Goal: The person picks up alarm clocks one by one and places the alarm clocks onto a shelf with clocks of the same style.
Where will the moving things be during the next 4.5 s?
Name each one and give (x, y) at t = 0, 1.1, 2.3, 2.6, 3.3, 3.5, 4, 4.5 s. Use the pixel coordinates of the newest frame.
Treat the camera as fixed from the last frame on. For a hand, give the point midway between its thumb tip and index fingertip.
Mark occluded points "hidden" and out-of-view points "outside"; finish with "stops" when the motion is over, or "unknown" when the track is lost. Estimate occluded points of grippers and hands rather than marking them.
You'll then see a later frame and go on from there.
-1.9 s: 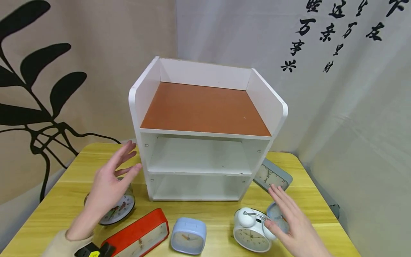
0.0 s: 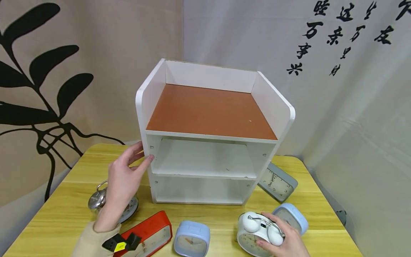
white twin-bell alarm clock: (257, 233) (253, 218) (231, 175) (224, 164) (211, 128) (205, 114) (195, 98) (184, 89)
right hand: (254, 228) (249, 213) (230, 173) (223, 161) (209, 119) (204, 103) (190, 83) (180, 73)

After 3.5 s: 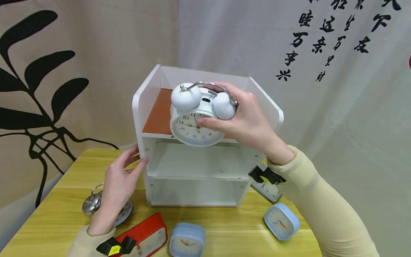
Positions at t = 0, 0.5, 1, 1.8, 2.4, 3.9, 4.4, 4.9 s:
white twin-bell alarm clock: (199, 116) (189, 101) (179, 92) (177, 93) (175, 94) stops
right hand: (198, 106) (185, 87) (175, 78) (171, 79) (170, 79) (175, 60) (195, 53) (208, 65)

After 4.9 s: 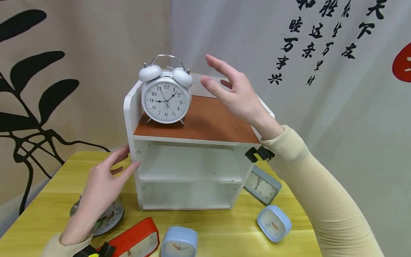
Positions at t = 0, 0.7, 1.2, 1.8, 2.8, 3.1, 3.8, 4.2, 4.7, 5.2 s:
left hand: (133, 152) (120, 157) (104, 164) (92, 179) (92, 193) (91, 196) (90, 203) (90, 203) (89, 205) (86, 202)
right hand: (201, 68) (251, 100) (272, 128) (262, 156) (247, 167) (245, 169) (240, 170) stops

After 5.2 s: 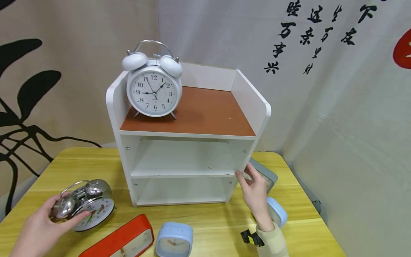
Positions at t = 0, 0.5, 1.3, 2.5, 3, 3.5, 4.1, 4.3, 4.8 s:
silver twin-bell alarm clock: (87, 205) (78, 199) (71, 199) (125, 179) hidden hidden (208, 119) (215, 113) (227, 105)
left hand: (75, 202) (65, 197) (59, 201) (113, 186) unknown

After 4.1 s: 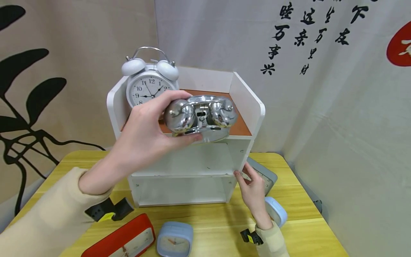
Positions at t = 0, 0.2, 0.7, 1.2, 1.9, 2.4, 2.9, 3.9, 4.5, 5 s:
silver twin-bell alarm clock: (202, 119) (208, 113) (221, 105) (226, 103) (228, 102) (228, 100) (228, 98) stops
left hand: (191, 119) (198, 111) (214, 101) (221, 97) (223, 93) (222, 89) (220, 83) (220, 79) (219, 78) (219, 75)

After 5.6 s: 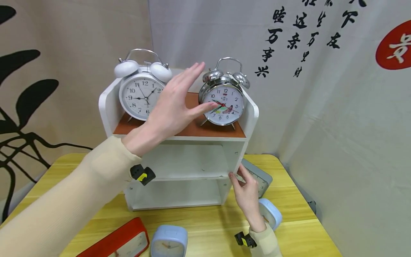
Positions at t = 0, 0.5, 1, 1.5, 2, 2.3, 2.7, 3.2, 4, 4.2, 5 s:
left hand: (207, 86) (199, 106) (184, 133) (172, 153) (158, 174) (149, 187) (137, 204) (126, 221) (124, 233) (123, 235) (119, 240)

